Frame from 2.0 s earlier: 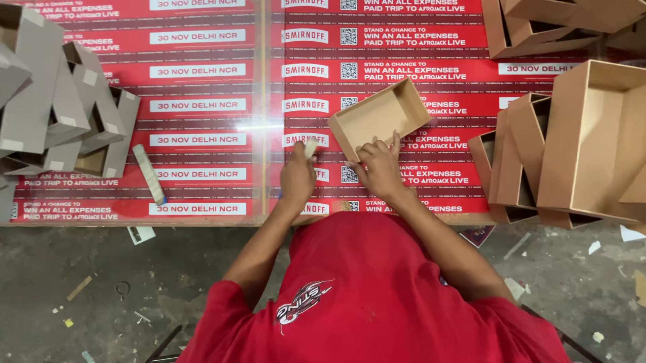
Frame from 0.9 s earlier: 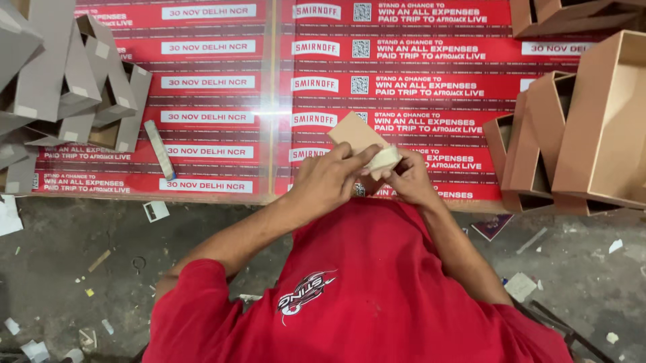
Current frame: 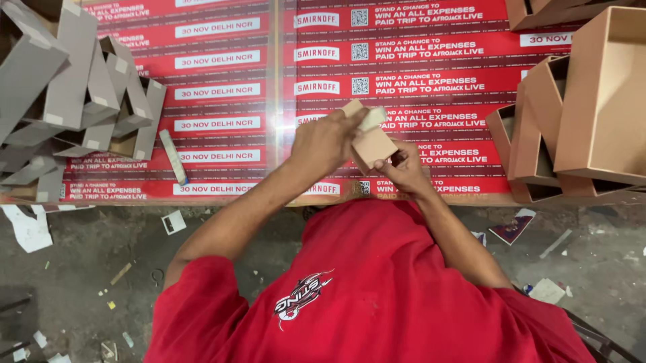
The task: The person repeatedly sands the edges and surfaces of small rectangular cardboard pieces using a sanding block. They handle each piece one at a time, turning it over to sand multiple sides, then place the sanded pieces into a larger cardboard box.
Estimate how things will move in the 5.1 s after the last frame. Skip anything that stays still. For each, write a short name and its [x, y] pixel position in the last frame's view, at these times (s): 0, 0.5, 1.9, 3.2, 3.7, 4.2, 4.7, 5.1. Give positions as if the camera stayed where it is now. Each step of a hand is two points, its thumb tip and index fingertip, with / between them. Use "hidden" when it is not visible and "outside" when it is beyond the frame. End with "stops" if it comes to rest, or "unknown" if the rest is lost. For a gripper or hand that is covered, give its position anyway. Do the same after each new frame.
small tan cardboard box: [369, 139] [372, 107] [376, 108] [371, 114] [365, 122] [372, 124] [385, 127] [384, 127]
whitish sanding block: [370, 120] [356, 125] [364, 61] [387, 125] [370, 92] [366, 82] [374, 138] [393, 152]
left hand: [354, 139]/[362, 109] [338, 139]/[350, 114] [342, 72]/[353, 53] [370, 131]/[386, 113] [356, 109]/[368, 83] [357, 80]/[363, 70] [356, 146]/[368, 124] [370, 157]/[388, 136]
right hand: [375, 161]/[371, 150] [370, 171]/[370, 161] [374, 161]/[374, 144] [371, 167]/[373, 141] [371, 162]/[374, 136] [372, 138]/[373, 113] [379, 168]/[380, 145] [376, 164]/[381, 142]

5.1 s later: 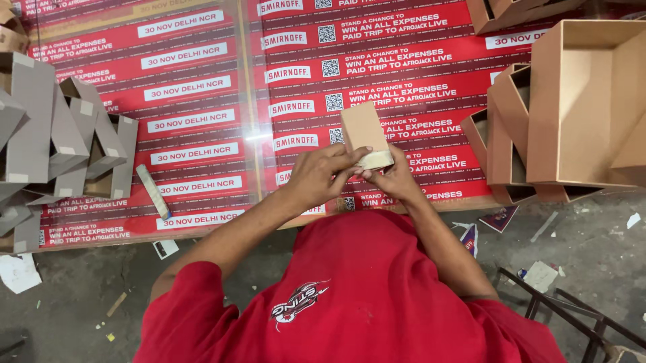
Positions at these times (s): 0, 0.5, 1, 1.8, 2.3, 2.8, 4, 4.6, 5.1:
small tan cardboard box: [364, 133] [365, 145] [368, 133] [352, 125] [352, 134] [348, 120] [355, 121] [353, 130] [360, 134]
whitish sanding block: [374, 159] [344, 101] [381, 131] [377, 146] [341, 114] [368, 154] [314, 67] [369, 141] [343, 93]
left hand: [352, 166]/[367, 145] [328, 101]/[340, 75] [358, 147]/[375, 123] [354, 156]/[369, 136] [327, 119]/[335, 100] [344, 166]/[356, 145] [311, 75]/[311, 69] [342, 152]/[359, 131] [325, 108]/[335, 89]
right hand: [361, 170]/[364, 149] [362, 171]/[363, 148] [363, 169]/[364, 149] [363, 163]/[360, 146] [358, 172]/[357, 162] [360, 175]/[359, 162] [367, 157]/[359, 151] [360, 168]/[363, 147] [365, 171]/[365, 155]

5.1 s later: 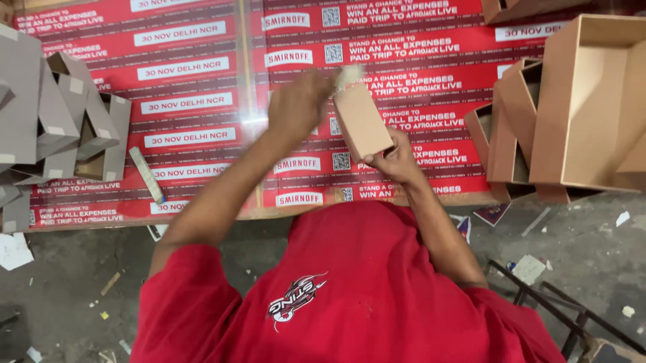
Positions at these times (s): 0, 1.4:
whitish sanding block: [348, 77] [378, 154]
left hand: [328, 92]/[340, 72] [355, 158]/[372, 140]
right hand: [365, 159]/[365, 142] [367, 171]/[368, 156]

